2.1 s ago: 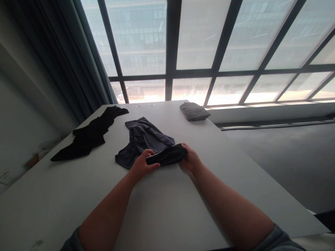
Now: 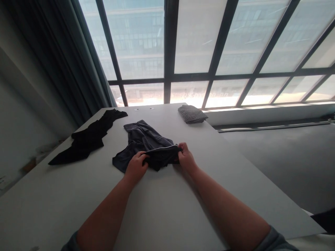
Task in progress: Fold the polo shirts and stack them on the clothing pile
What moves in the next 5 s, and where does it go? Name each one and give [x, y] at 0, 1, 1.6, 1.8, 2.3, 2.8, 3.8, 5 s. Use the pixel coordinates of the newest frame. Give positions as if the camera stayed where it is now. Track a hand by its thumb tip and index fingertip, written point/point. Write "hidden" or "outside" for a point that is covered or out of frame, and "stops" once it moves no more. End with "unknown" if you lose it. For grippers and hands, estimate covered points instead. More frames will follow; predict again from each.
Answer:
left hand: [146, 163]/[151, 158] [143, 153]/[142, 151] [147, 160]/[143, 160] [137, 154]/[137, 153] [135, 151]/[136, 154] [138, 154]/[139, 155] [132, 148]/[128, 156] [144, 165]/[140, 166]
right hand: [178, 153]/[178, 148] [173, 152]/[174, 151] [176, 148]/[179, 144] [171, 155]/[175, 147] [183, 149]/[180, 148] [186, 146]/[184, 144] [179, 146]/[182, 151] [176, 153]/[176, 153]

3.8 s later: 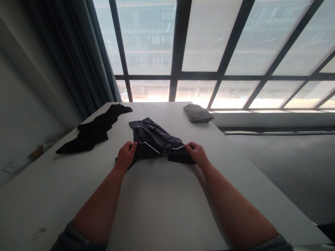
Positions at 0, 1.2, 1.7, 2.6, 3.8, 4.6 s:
left hand: [136, 143]/[133, 150] [147, 161]/[143, 162] [141, 149]/[140, 150] [131, 143]/[132, 149] [139, 150]/[138, 152] [133, 145]/[132, 147]
right hand: [184, 145]/[187, 150] [180, 151]/[179, 151] [182, 150]/[181, 151] [180, 151]/[188, 155] [190, 159]/[186, 155] [195, 142]/[194, 140]

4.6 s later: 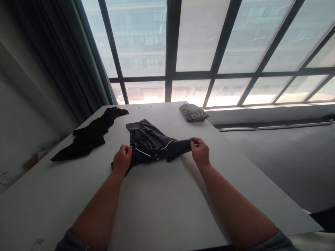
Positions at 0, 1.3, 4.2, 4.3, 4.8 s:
dark navy polo shirt with white trim: [152, 142] [151, 144] [159, 174] [160, 181] [162, 186]
left hand: [130, 147]/[129, 150] [139, 159]/[136, 160] [127, 109]/[125, 107] [136, 129]/[134, 127] [139, 143]/[135, 139]
right hand: [191, 141]/[190, 139] [193, 143]/[190, 142] [196, 106]/[198, 102] [186, 127]/[189, 122] [187, 140]/[190, 135]

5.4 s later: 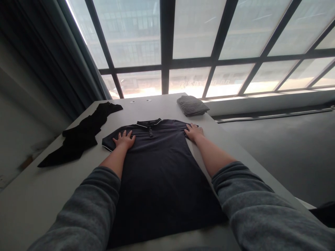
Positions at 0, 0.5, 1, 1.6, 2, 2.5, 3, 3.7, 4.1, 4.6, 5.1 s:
dark navy polo shirt with white trim: [160, 174] [160, 173] [158, 173] [157, 171] [157, 171] [154, 173] [147, 175] [147, 171] [150, 172] [147, 172] [145, 169]
left hand: [136, 135]/[131, 131] [134, 135]/[130, 132] [111, 139]/[102, 136] [104, 139]/[98, 137] [110, 140]/[105, 135] [113, 141]/[106, 133] [114, 141]/[108, 131] [131, 142]/[133, 129] [129, 142]/[128, 137] [122, 138]/[124, 134] [124, 134]/[127, 130]

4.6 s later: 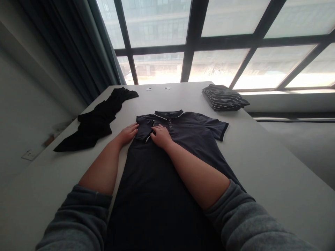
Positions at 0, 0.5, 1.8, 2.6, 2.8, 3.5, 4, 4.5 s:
left hand: [138, 129]/[140, 125] [140, 124]/[143, 120] [129, 139]/[129, 137] [146, 131]/[144, 125] [148, 124]/[144, 119] [144, 138]/[142, 129] [143, 145]/[141, 136] [146, 148]/[148, 138]
right hand: [151, 133]/[150, 128] [154, 128]/[151, 124] [153, 132]/[153, 129] [147, 137]/[152, 127] [147, 137]/[152, 126] [151, 135]/[154, 125] [150, 135]/[154, 126] [181, 120]/[181, 119]

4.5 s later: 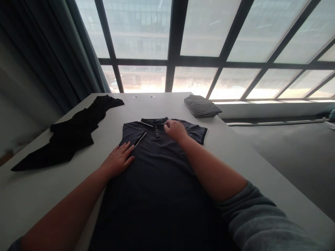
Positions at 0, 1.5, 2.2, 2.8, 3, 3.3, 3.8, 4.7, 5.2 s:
left hand: [133, 157]/[134, 146] [132, 157]/[133, 146] [132, 157]/[133, 146] [133, 157]/[134, 147] [135, 159]/[137, 148] [135, 158]/[137, 148] [127, 212]/[135, 193] outside/[82, 250] unknown
right hand: [166, 127]/[167, 126] [181, 142]/[173, 130] [195, 139]/[191, 138] [179, 140]/[177, 130] [175, 142]/[175, 132] [176, 141]/[174, 132] [199, 191]/[190, 173] [177, 162]/[177, 147] [156, 133]/[162, 126]

